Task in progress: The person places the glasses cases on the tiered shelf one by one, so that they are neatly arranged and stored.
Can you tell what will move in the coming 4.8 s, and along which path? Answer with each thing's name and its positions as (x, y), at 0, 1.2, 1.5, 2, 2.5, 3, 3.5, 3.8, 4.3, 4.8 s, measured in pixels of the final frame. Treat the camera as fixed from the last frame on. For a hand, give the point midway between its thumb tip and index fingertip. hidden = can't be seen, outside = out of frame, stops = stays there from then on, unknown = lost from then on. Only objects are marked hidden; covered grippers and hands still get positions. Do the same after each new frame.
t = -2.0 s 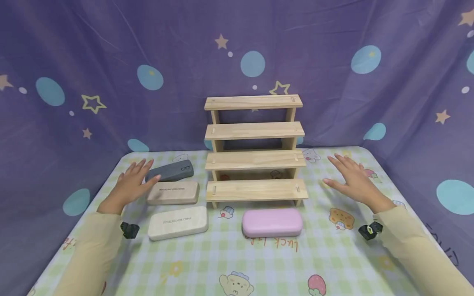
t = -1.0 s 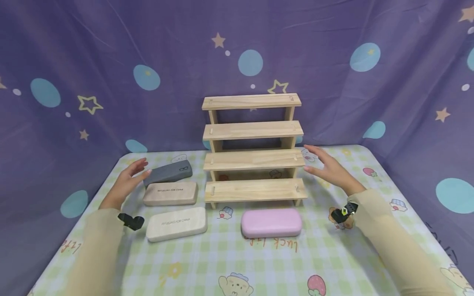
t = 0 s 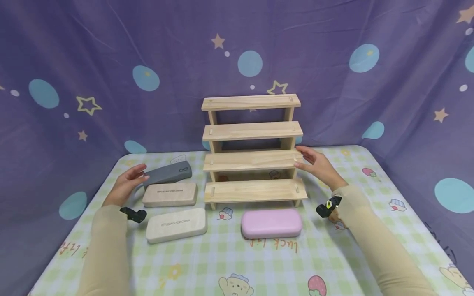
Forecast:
dark gray-blue glasses case: (167, 173) (168, 172) (169, 171) (170, 169) (170, 169) (170, 169) (165, 162) (164, 156) (156, 144) (171, 124)
left hand: (142, 171) (143, 178) (145, 176) (148, 173) (154, 171) (153, 168) (148, 161) (146, 155) (136, 144) (151, 124)

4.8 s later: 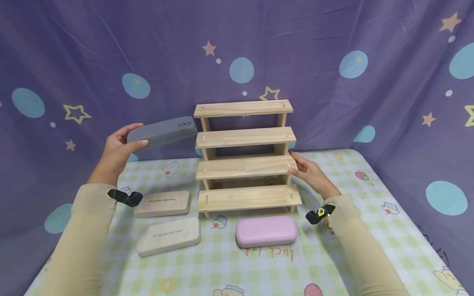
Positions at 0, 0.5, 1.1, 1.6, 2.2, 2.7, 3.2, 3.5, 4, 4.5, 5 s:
dark gray-blue glasses case: (162, 132) (190, 120) (206, 111) (226, 105) (240, 102) (243, 103) stops
left hand: (141, 132) (169, 118) (186, 109) (206, 101) (221, 98) (225, 99) unknown

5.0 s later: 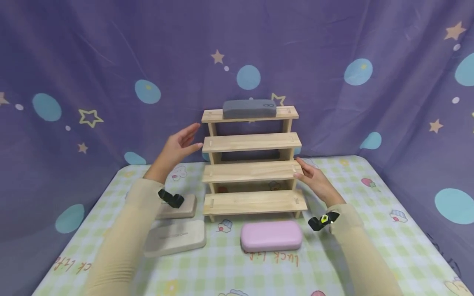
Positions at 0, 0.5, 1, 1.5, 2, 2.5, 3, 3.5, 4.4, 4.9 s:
beige glasses case: (173, 207) (173, 207) (173, 207) (173, 207) (173, 207) (168, 204) (168, 206) (163, 208) (167, 180) (193, 158)
left hand: (195, 134) (178, 172) (162, 193) (145, 200) (146, 204) (151, 206) (150, 210) (147, 210) (146, 183) (173, 162)

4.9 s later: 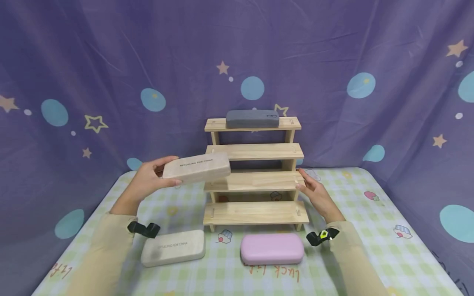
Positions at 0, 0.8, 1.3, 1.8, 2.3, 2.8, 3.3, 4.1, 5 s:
beige glasses case: (197, 168) (232, 153) (247, 147) (252, 148) stops
left hand: (175, 169) (209, 153) (226, 146) (232, 146) (236, 144) (236, 144) (235, 143) (218, 147) (187, 192)

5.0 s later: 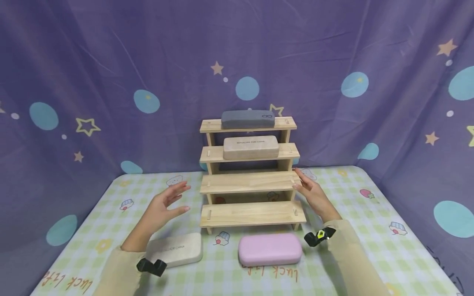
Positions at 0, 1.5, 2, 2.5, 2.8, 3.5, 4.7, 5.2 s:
off-white glasses case: (174, 250) (174, 250) (171, 251) (171, 250) (172, 250) (176, 246) (201, 219) (220, 211)
left hand: (183, 194) (148, 246) (150, 250) (150, 250) (151, 252) (154, 247) (178, 217) (197, 208)

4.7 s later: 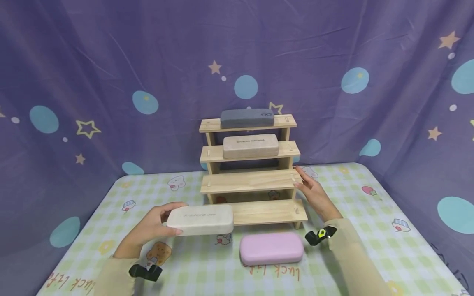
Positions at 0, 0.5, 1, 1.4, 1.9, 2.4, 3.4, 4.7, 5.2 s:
off-white glasses case: (200, 220) (219, 210) (240, 195) (252, 182) (253, 177) stops
left hand: (178, 217) (198, 208) (218, 195) (230, 182) (234, 177) (234, 176) (224, 180) (247, 242) (248, 242)

